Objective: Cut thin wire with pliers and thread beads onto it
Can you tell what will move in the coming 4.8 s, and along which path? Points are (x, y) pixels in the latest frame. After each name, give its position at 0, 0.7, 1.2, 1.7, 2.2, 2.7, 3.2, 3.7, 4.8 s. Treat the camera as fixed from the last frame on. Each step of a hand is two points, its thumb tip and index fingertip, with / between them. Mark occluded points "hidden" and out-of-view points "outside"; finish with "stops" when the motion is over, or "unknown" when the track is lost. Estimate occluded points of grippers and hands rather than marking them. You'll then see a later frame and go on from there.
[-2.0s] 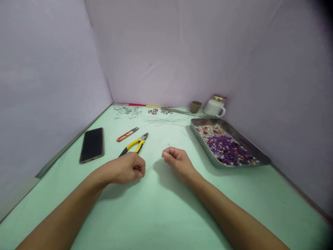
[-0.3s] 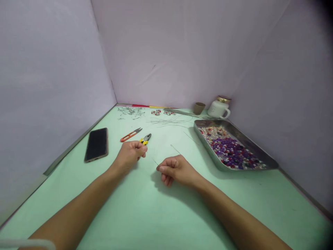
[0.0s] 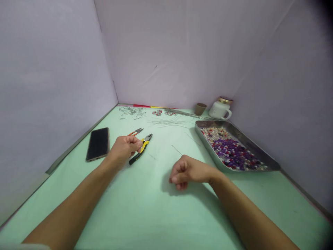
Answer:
yellow and black pliers: (143, 146) (143, 146) (143, 146) (143, 146) (143, 146) (142, 146) (163, 143) (166, 153) (162, 151)
thin wire strand: (158, 162) (163, 180) (155, 169) (162, 165) (165, 164) (173, 145) (185, 140) (182, 141) (180, 143)
left hand: (143, 145)/(139, 150) (161, 168)/(162, 165) (156, 155)/(162, 156) (153, 179)/(150, 184) (156, 161)/(157, 160) (134, 162)/(137, 156) (157, 172)/(157, 165) (165, 170)/(169, 162) (161, 168)/(164, 164)
right hand: (173, 180)/(172, 182) (162, 170)/(161, 166) (165, 163)/(168, 161) (169, 161)/(169, 162) (166, 161)/(167, 165) (176, 147)/(176, 150) (188, 139)/(185, 142) (185, 141)/(183, 144) (182, 142)/(180, 145)

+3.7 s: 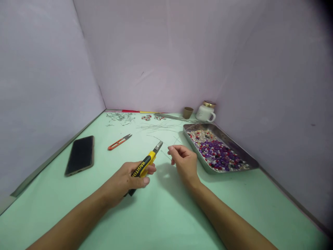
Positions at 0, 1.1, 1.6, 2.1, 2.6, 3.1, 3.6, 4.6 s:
yellow and black pliers: (146, 164) (144, 161) (147, 165) (151, 168) (151, 166) (137, 154) (118, 144) (146, 164)
thin wire strand: (169, 147) (167, 149) (166, 149) (167, 149) (167, 150) (166, 152) (170, 149) (166, 156)
left hand: (150, 179)/(155, 170) (147, 178)/(150, 172) (148, 182)/(154, 172) (150, 187)/(154, 180) (151, 184)/(154, 178) (141, 168)/(142, 164) (129, 153)/(127, 152) (139, 184)/(140, 178)
right hand: (171, 147)/(170, 150) (168, 148)/(167, 151) (167, 149)/(166, 151) (167, 149)/(166, 153) (168, 150)/(167, 153) (167, 151)/(166, 154) (173, 148)/(172, 151) (169, 154)/(171, 160)

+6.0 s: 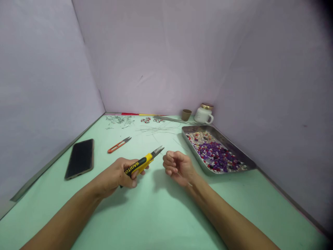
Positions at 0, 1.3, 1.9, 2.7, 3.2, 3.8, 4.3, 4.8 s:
yellow and black pliers: (142, 164) (145, 167) (133, 161) (135, 165) (135, 165) (135, 167) (140, 170) (136, 165)
thin wire strand: (165, 156) (165, 162) (166, 169) (165, 169) (165, 169) (163, 169) (164, 164) (167, 165)
left hand: (134, 188)/(132, 181) (134, 193)/(132, 184) (126, 184)/(131, 174) (125, 189)/(133, 179) (125, 188)/(132, 178) (130, 188)/(133, 182) (131, 189)/(135, 180) (128, 188)/(133, 176)
right hand: (170, 158)/(174, 164) (165, 159)/(167, 168) (165, 160)/(169, 170) (163, 161)/(167, 171) (163, 162)/(167, 172) (162, 162)/(165, 172) (163, 159)/(168, 171) (167, 156)/(173, 167)

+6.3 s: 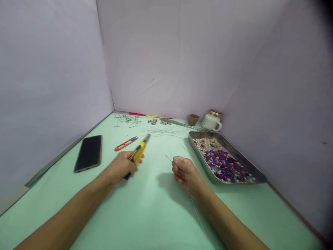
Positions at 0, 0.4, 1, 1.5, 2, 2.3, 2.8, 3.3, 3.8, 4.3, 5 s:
thin wire strand: (180, 174) (179, 180) (158, 173) (160, 159) (156, 179) (155, 173) (157, 175) (162, 178) (157, 204) (152, 202) (166, 160)
left hand: (133, 171)/(138, 163) (141, 162)/(136, 161) (152, 171)/(153, 175) (142, 163)/(145, 168) (156, 176)/(155, 180) (150, 164)/(146, 170) (146, 162)/(141, 166) (144, 162)/(139, 164) (153, 185)/(152, 182) (150, 170)/(151, 168) (146, 161)/(145, 168)
right hand: (174, 157)/(177, 169) (167, 162)/(170, 175) (162, 168)/(162, 176) (170, 161)/(164, 160) (156, 182)/(155, 186) (157, 175)/(156, 178) (160, 180)/(160, 181) (164, 183)/(164, 183) (163, 179)/(161, 178) (159, 190)/(163, 187) (171, 161)/(175, 158)

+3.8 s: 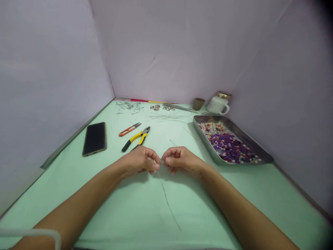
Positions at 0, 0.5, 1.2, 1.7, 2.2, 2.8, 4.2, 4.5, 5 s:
yellow and black pliers: (139, 138) (139, 138) (139, 138) (139, 138) (141, 141) (154, 146) (153, 145) (154, 146) (151, 144)
thin wire strand: (162, 182) (157, 181) (170, 143) (171, 142) (174, 141) (179, 139) (177, 139) stops
left hand: (158, 166)/(157, 163) (154, 152)/(155, 150) (149, 145)/(148, 151) (141, 138)/(139, 128) (139, 151)/(139, 146) (147, 164)/(156, 156) (146, 163)/(154, 154) (146, 164)/(154, 157) (145, 162)/(153, 153)
right hand: (167, 160)/(164, 160) (164, 170)/(167, 168) (175, 143)/(178, 141) (171, 146)/(171, 147) (175, 142)/(176, 143) (180, 139)/(180, 141) (177, 140)/(177, 145) stops

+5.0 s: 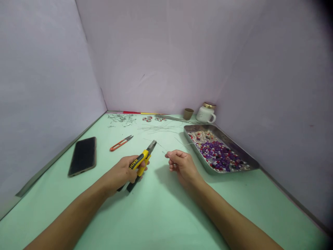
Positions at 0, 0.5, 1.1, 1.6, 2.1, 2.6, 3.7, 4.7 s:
yellow and black pliers: (141, 160) (142, 163) (137, 160) (130, 155) (130, 156) (130, 156) (143, 166) (128, 150)
left hand: (135, 179)/(144, 169) (136, 181)/(143, 172) (130, 178)/(138, 169) (126, 172)/(133, 163) (123, 174)/(130, 164) (126, 170)/(131, 164) (137, 182)/(143, 177) (131, 157)/(130, 153)

